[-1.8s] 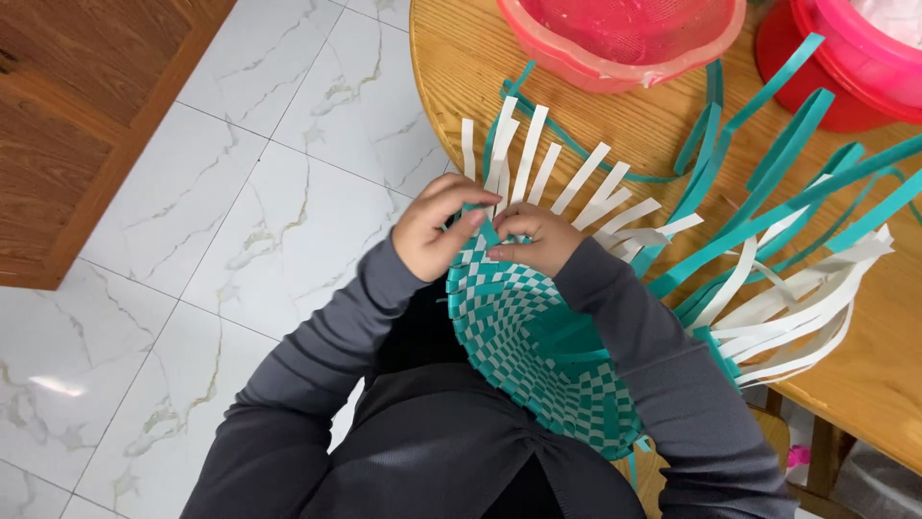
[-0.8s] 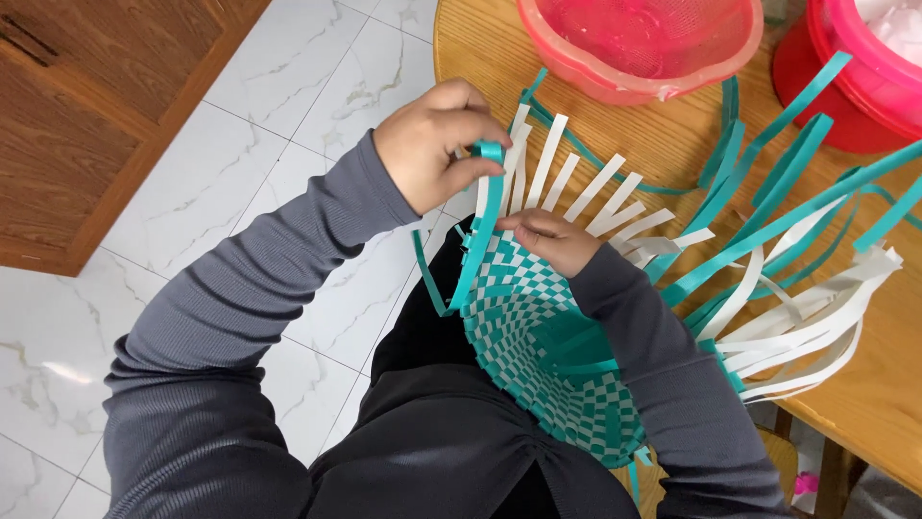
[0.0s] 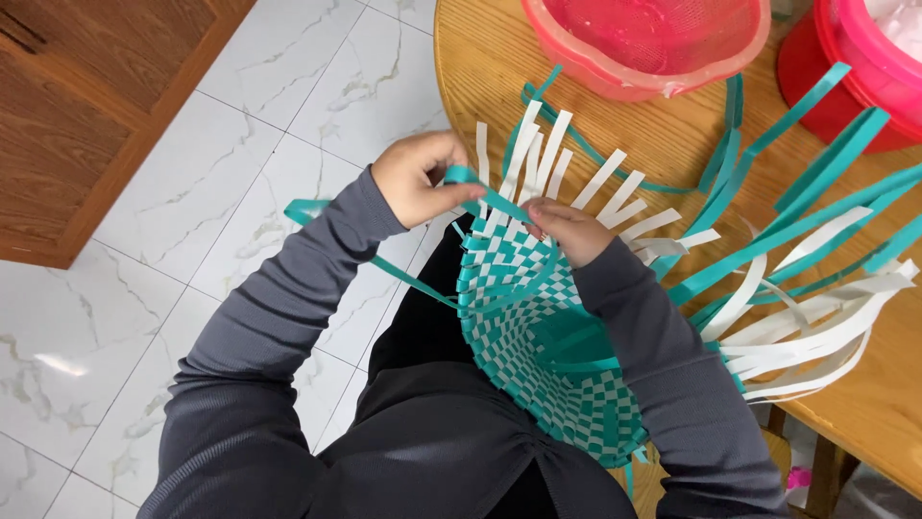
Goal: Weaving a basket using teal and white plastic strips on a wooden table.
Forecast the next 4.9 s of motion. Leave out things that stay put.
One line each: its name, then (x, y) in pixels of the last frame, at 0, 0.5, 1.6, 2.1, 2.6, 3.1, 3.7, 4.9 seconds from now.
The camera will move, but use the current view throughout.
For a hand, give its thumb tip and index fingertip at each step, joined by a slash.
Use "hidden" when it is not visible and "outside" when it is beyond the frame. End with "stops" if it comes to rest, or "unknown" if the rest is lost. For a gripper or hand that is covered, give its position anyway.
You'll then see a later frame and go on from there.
long teal weaving strip: (504, 206) (509, 209) (511, 220) (509, 224) (507, 219) (534, 202) (556, 184) (575, 290)
left hand: (481, 183)/(463, 171) (472, 199)/(475, 193) (495, 206)/(488, 198) (489, 214)/(491, 203) (496, 217)/(495, 203) (494, 202)/(487, 206) (487, 194)/(482, 205) (483, 208)/(488, 206)
right hand: (531, 207)/(531, 238) (539, 199)/(535, 222) (521, 228)/(524, 231) (516, 233)/(520, 233) (516, 234)/(518, 232) (556, 207)/(528, 205) (615, 190)/(513, 221) (515, 235)/(516, 219)

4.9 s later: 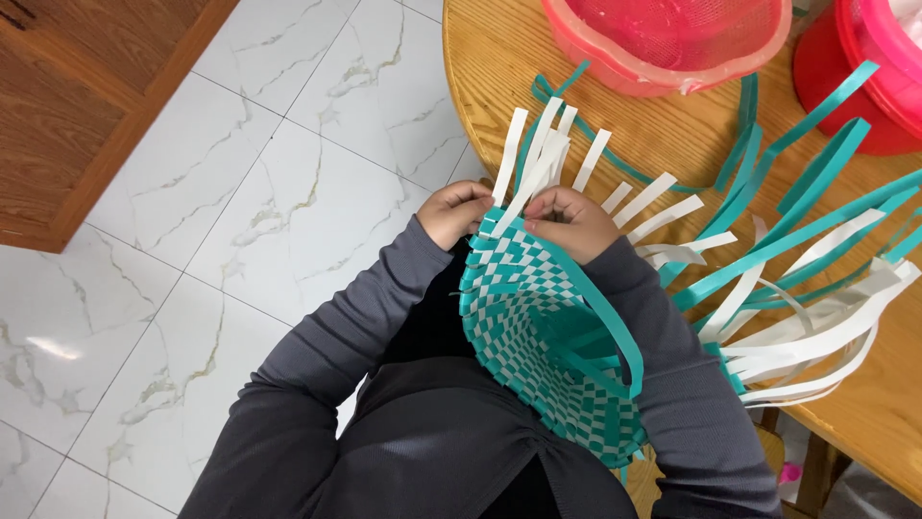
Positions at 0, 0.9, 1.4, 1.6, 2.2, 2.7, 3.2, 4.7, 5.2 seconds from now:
long teal weaving strip: (583, 285) (578, 267) (578, 287) (539, 293) (545, 222) (534, 182) (530, 151) (557, 260) (553, 257)
left hand: (491, 200)/(496, 198) (483, 192)/(481, 184) (495, 198)/(493, 196) (493, 188)/(498, 162) (475, 185)/(493, 167) (491, 135)/(496, 137) (495, 112)/(513, 107) (507, 204)/(511, 208) (518, 234)/(522, 202)
right hand: (524, 228)/(525, 212) (553, 188)/(532, 209) (529, 218)/(524, 194) (554, 192)/(533, 209) (555, 199)/(539, 217) (536, 199)/(538, 183) (550, 198)/(545, 180) (534, 225)/(532, 220) (533, 225)/(533, 219)

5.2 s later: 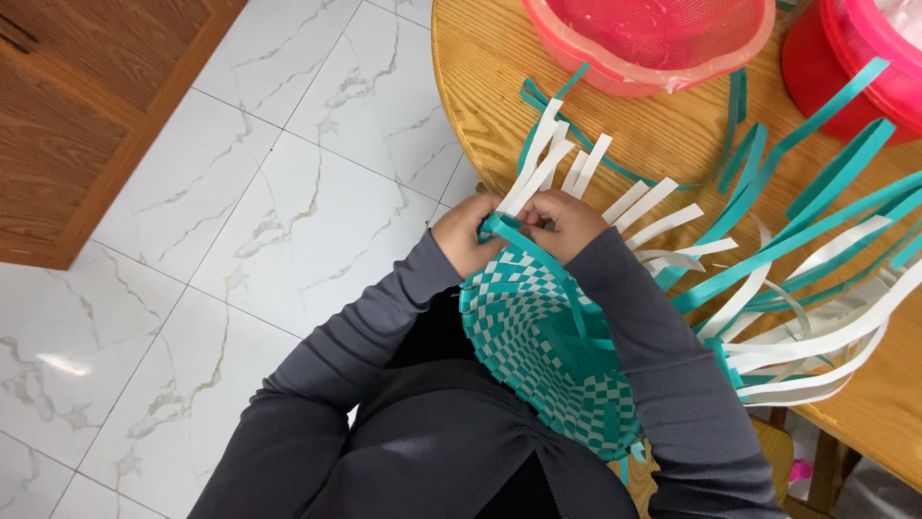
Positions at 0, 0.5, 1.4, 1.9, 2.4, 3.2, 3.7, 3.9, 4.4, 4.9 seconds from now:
teal and white woven basket: (550, 334) (552, 336) (570, 350) (592, 354) (587, 342) (566, 350) (563, 350) (565, 350) (562, 355) (557, 353)
long teal weaving strip: (545, 259) (544, 274) (555, 280) (702, 284) (657, 300) (544, 308) (541, 298) (543, 312) (545, 320) (543, 304)
left hand: (509, 238)/(512, 206) (511, 218)/(495, 219) (502, 213)/(486, 220) (490, 222)/(485, 222) (502, 218)/(487, 224) (505, 218)/(489, 225) (504, 221)/(489, 226) (502, 219)/(486, 225) (506, 223)/(486, 229) (500, 225)/(479, 234)
right hand: (523, 228)/(523, 223) (529, 211)/(526, 203) (562, 312)/(579, 226) (843, 344)/(806, 330) (555, 369)/(547, 359) (548, 251)/(550, 211) (535, 261)/(526, 237) (525, 273)/(513, 237) (522, 258)/(524, 219) (511, 231)/(507, 244)

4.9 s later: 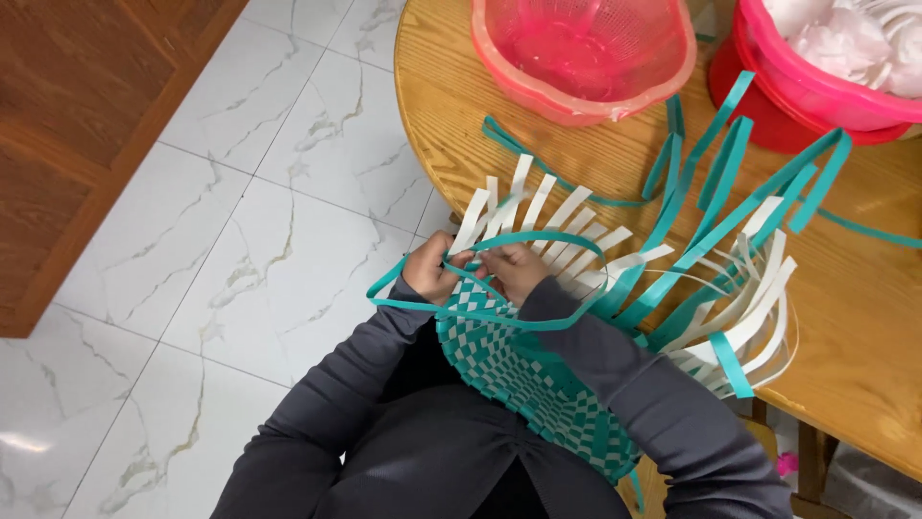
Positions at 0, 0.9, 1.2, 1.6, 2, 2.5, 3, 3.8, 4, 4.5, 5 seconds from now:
long teal weaving strip: (519, 321) (476, 338) (479, 377) (477, 367) (478, 371) (482, 375) (480, 360) (513, 198) (513, 207) (528, 199) (480, 232)
left hand: (470, 250)/(451, 260) (464, 250)/(454, 246) (457, 263)/(467, 237) (464, 248)/(473, 245) (461, 260)/(469, 242) (470, 250)/(465, 250) (494, 256)/(483, 252) (497, 263)/(488, 264) (494, 261)/(485, 262) (492, 257)/(488, 248) (484, 257)/(477, 249)
right hand: (481, 254)/(479, 267) (509, 287)/(501, 255) (511, 306)/(499, 272) (518, 311)/(505, 277) (519, 313)/(508, 275) (518, 315)/(507, 275) (521, 315)/(505, 276) (541, 284)/(525, 302) (540, 287)/(510, 295) (520, 276)/(501, 257) (527, 292)/(494, 289)

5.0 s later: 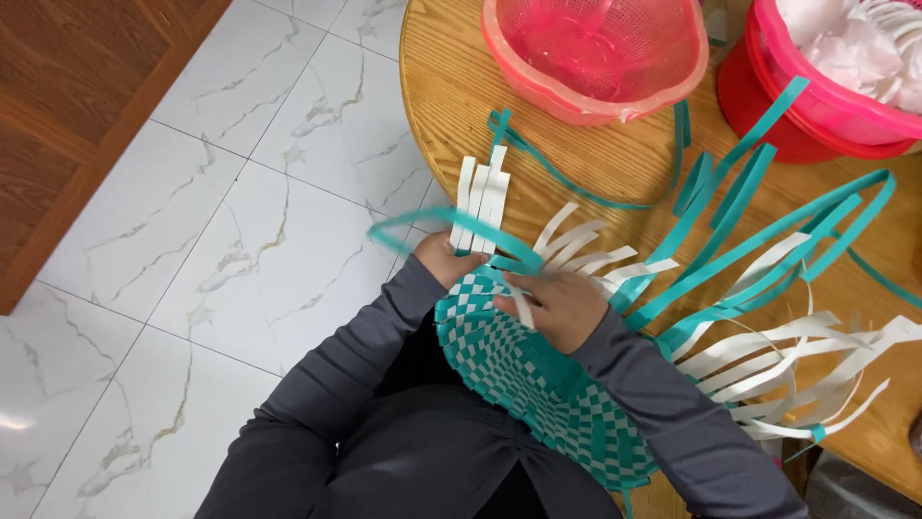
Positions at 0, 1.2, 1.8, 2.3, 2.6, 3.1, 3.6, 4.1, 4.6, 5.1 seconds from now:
teal and white woven basket: (545, 369) (541, 373) (558, 372) (560, 371) (559, 369) (561, 372) (566, 374) (565, 376) (567, 372) (567, 365)
long teal weaving strip: (483, 231) (427, 339) (446, 338) (450, 363) (448, 360) (455, 363) (462, 395) (464, 395) (473, 401) (463, 377)
left hand: (485, 256)/(477, 248) (495, 262)/(489, 246) (520, 260)/(510, 235) (490, 261)/(493, 248) (484, 259)/(487, 255) (487, 256)/(481, 236) (530, 277)/(533, 265) (529, 282)/(533, 265) (558, 273)/(545, 259) (535, 264)/(545, 261)
right hand: (528, 294)/(496, 291) (516, 276)/(521, 271) (541, 276)/(546, 274) (541, 276)/(546, 273) (541, 277)/(544, 271) (539, 276)/(542, 271) (541, 275)/(542, 270) (541, 274)/(541, 272) (540, 273)/(541, 270) (548, 266)/(545, 260)

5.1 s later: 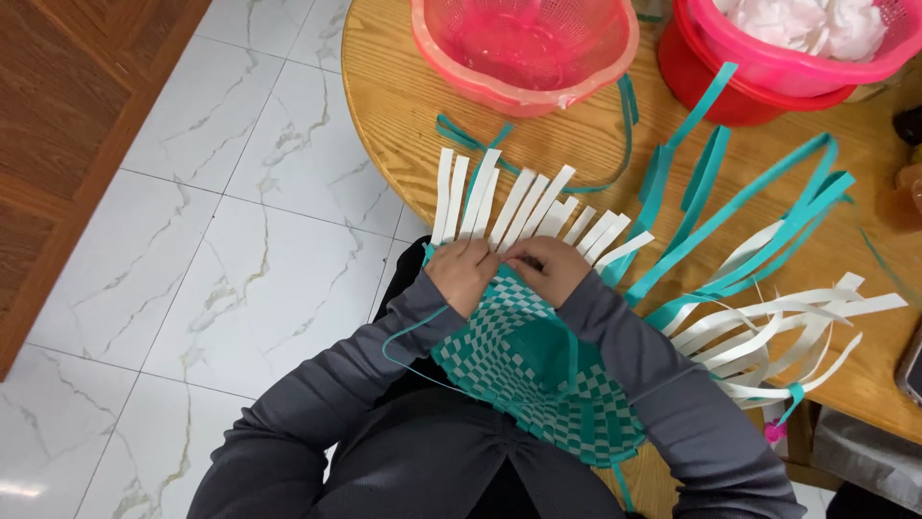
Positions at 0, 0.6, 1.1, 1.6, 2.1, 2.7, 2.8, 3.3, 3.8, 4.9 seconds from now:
long teal weaving strip: (439, 383) (456, 411) (456, 410) (459, 401) (461, 404) (466, 410) (480, 388) (417, 367) (401, 359) (403, 361)
left hand: (496, 263)/(506, 258) (506, 267)/(500, 245) (512, 268)/(508, 259) (511, 266)/(502, 266) (508, 258)/(503, 255) (512, 280)/(508, 267) (512, 280)/(506, 269) (509, 269)/(506, 265) (439, 238)/(421, 216) (438, 240)/(444, 231)
right hand: (509, 263)/(507, 257) (537, 242)/(556, 231) (522, 257)/(526, 256) (540, 255)/(545, 270) (526, 294)/(509, 281) (538, 386)/(536, 328) (556, 367)/(557, 324) (524, 285)/(527, 279) (519, 274)/(519, 273) (527, 273)/(525, 261)

